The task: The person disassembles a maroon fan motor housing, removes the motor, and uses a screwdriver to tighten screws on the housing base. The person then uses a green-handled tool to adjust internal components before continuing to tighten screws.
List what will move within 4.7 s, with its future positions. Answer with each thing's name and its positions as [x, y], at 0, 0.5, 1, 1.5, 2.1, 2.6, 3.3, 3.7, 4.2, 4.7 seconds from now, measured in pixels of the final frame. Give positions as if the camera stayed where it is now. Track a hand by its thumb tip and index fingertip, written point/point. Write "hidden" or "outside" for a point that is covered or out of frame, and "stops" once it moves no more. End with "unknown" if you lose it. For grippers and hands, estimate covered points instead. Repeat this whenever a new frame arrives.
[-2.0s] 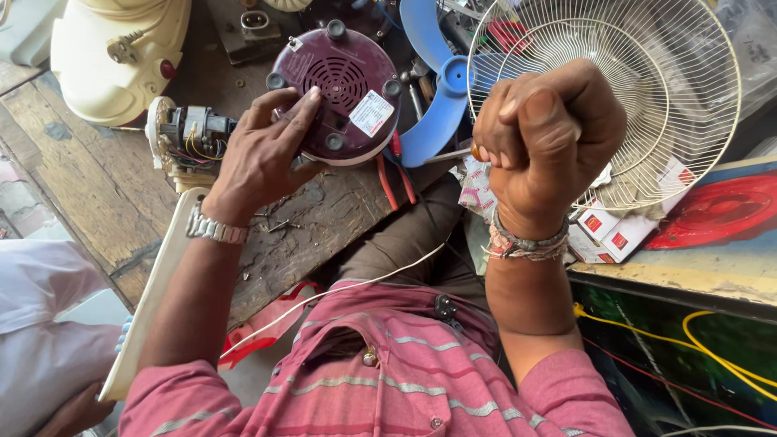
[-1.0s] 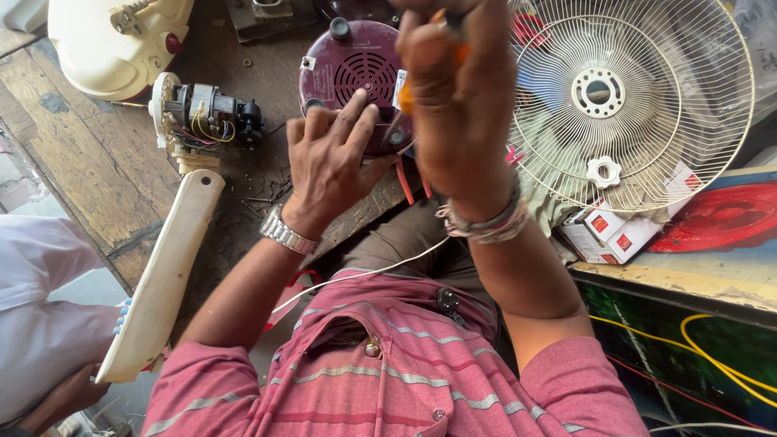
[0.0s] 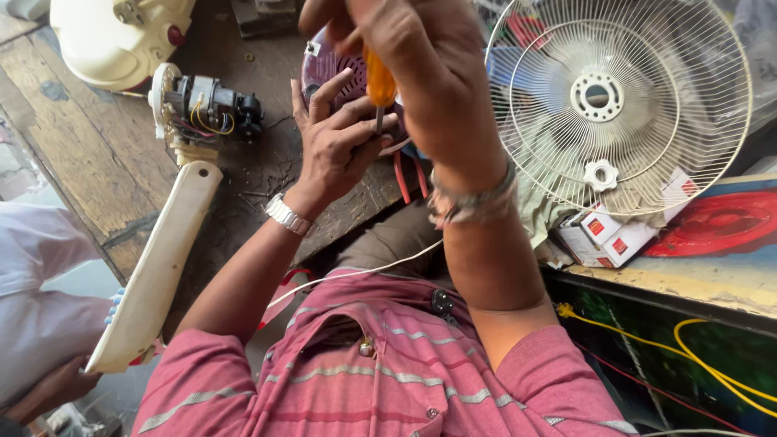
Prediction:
orange-handled screwdriver: [380, 83] [388, 91] [396, 100] [404, 97] [389, 102] [379, 106] [379, 110] [367, 125] [528, 167] [356, 216]
left hand: [388, 140]/[393, 123] [395, 162]/[394, 140] [396, 153]/[391, 114] [396, 141]/[407, 139] [367, 124]/[380, 121] [384, 92]/[398, 56] [400, 101]/[404, 51] [395, 103]/[394, 55] [398, 77]/[399, 45] [324, 186]/[348, 183]
right hand: [398, 11]/[373, 49] [427, 66]/[382, 92] [429, 29]/[394, 45] [463, 4]/[426, 38] [392, 115]/[359, 138] [423, 13]/[393, 56] [431, 42]/[396, 44] [365, 90]/[349, 61] [560, 168]/[583, 155] [414, 250]/[408, 226]

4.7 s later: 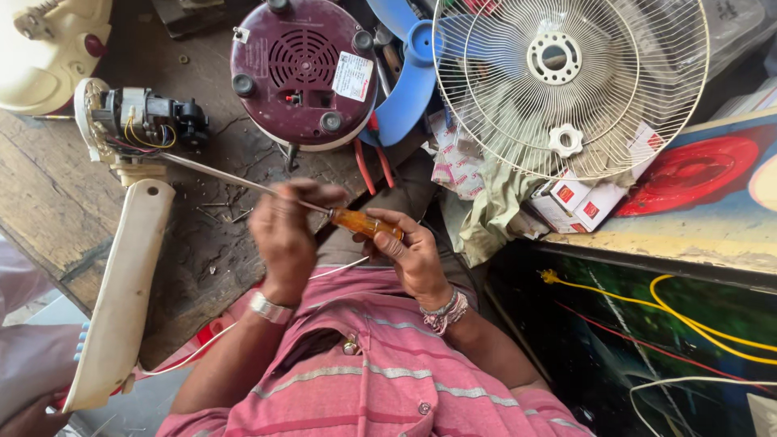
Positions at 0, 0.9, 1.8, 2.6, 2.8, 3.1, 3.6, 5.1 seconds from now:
orange-handled screwdriver: [318, 210] [385, 185] [366, 213] [353, 58] [323, 45] [299, 53] [296, 57] [290, 101]
left hand: [277, 184]/[303, 178] [320, 205]/[319, 190] [346, 228]/[351, 213] [332, 127]/[334, 105] [319, 126]/[321, 107] [315, 127]/[313, 123] [315, 130]/[308, 128] [310, 162]/[313, 106]
right hand: [385, 236]/[376, 213] [450, 198]/[439, 179] [410, 224]/[400, 202] [321, 86]/[353, 5] [273, 89]/[298, 9] [263, 102]/outside [263, 104]/[254, 9] [283, 126]/[248, 77]

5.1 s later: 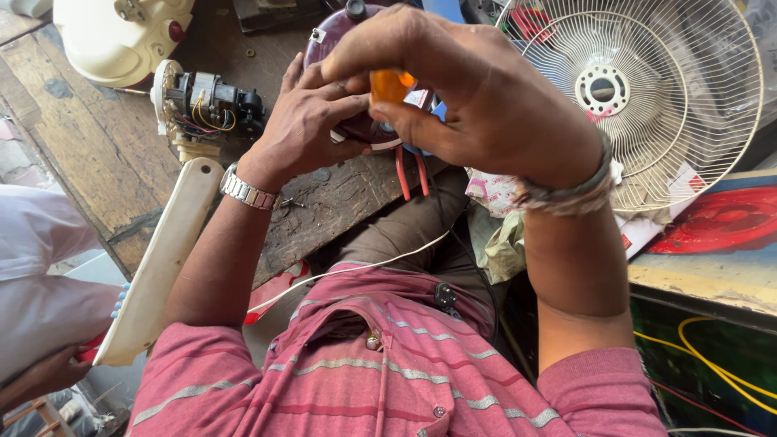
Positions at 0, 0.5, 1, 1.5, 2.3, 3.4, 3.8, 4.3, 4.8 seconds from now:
maroon round motor housing: [367, 75] [367, 75] [367, 75] [367, 75] [367, 75] [346, 93] stops
orange-handled screwdriver: [390, 87] [429, 37] [384, 89] [379, 82] [369, 70] [519, 130] [485, 119] hidden [377, 115]
left hand: [361, 153]/[374, 100] [361, 152]/[380, 101] [361, 156]/[381, 103] [363, 155]/[378, 109] [363, 156]/[378, 104] [390, 159]/[376, 117] stops
right hand: [374, 110]/[361, 59] [391, 21]/[363, 12] outside/[392, 29] [382, 26]/[360, 77] outside/[336, 15] [565, 145]/[617, 99] [536, 134]/[578, 85] [461, 120]/[450, 66] [394, 11]/[363, 44]

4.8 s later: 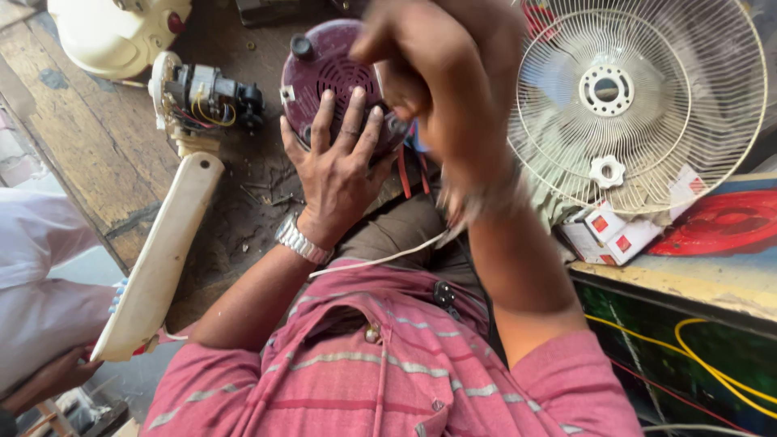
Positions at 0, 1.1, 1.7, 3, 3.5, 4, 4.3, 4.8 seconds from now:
orange-handled screwdriver: [401, 124] [486, 88] [463, 97] [463, 97] [463, 97] hidden hidden hidden
blue plastic fan blade: [480, 59] [480, 59] [480, 59] [493, 25] [481, 35] stops
left hand: [391, 159]/[379, 115] [398, 150]/[385, 107] stops
right hand: [404, 10]/[372, 42] [461, 112]/[466, 95] [472, 124]/[491, 107] [466, 102]/[475, 84] [466, 89]/[471, 90] [478, 91]/[476, 93] [473, 109]/[472, 98] [496, 118]/[508, 102]

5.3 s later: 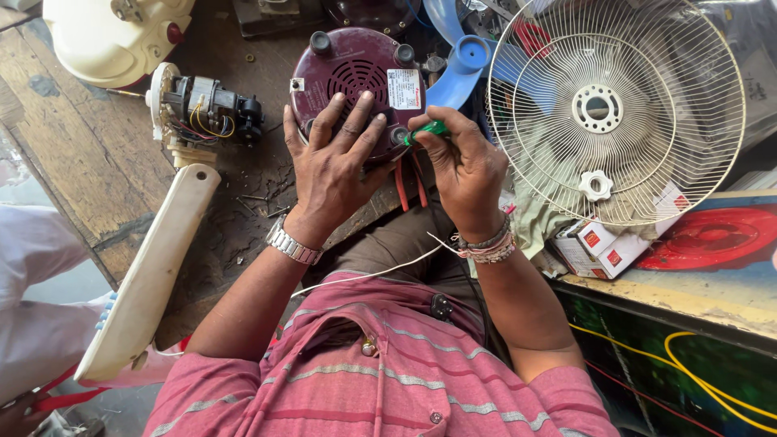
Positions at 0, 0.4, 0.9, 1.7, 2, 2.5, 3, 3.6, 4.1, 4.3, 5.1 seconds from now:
small green-handled screwdriver: [420, 134] [413, 131] [417, 131] [398, 132] hidden hidden hidden hidden hidden [428, 152] [457, 127]
left hand: [396, 168]/[383, 118] [396, 169]/[384, 119] [396, 171]/[384, 120] [394, 169]/[383, 119] [392, 168]/[380, 117] [387, 167]/[376, 126] [386, 171]/[380, 140] [385, 170]/[377, 124] [387, 165]/[379, 117] [390, 166]/[385, 116] [389, 159]/[386, 112]
right hand: [421, 134]/[432, 107] [404, 135]/[412, 109] [408, 135]/[413, 109] [394, 129]/[389, 106] [398, 114]/[372, 119] [373, 109]/[356, 115] [386, 131]/[371, 130] [397, 114]/[380, 121] [399, 120]/[387, 113] [446, 144]/[446, 131] [411, 158]/[423, 137]

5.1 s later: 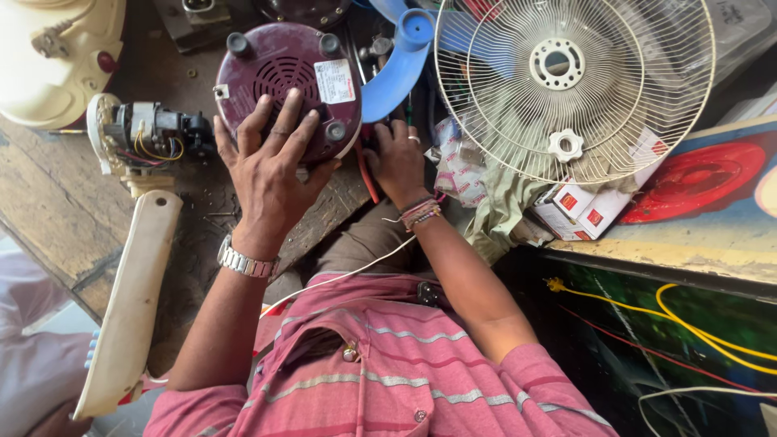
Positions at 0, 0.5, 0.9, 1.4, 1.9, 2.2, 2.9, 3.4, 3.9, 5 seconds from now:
black and orange-handled screwdriver: hidden hidden hidden hidden [445, 142] [429, 207] [424, 210] [409, 193] [374, 227] [319, 92]
left hand: [333, 161]/[316, 115] [333, 162]/[317, 113] [335, 166]/[319, 116] [335, 165]/[318, 118] [337, 171]/[319, 131] [383, 227]/[380, 204] [320, 189]/[320, 173] [343, 204]/[348, 188] [355, 238]/[359, 218] [325, 146]/[329, 130]
right hand: [369, 152]/[377, 129] [367, 149]/[384, 133] [432, 105]/[454, 86] [431, 106]/[467, 88] [434, 159]/[452, 153] [446, 244]/[446, 220] [436, 232]/[439, 204] [437, 219]/[446, 189] [398, 244]/[401, 218] [290, 135]/[273, 45]

